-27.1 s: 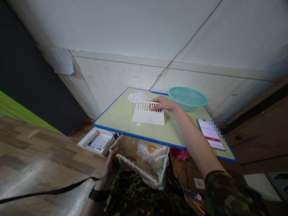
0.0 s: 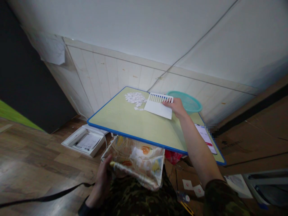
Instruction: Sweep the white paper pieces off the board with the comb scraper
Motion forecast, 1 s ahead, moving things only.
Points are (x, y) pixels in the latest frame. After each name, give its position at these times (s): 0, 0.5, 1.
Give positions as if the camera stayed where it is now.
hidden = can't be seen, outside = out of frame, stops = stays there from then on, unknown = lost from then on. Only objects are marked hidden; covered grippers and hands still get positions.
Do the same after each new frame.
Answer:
small white paper scrap: (142, 109) (142, 109) (141, 117)

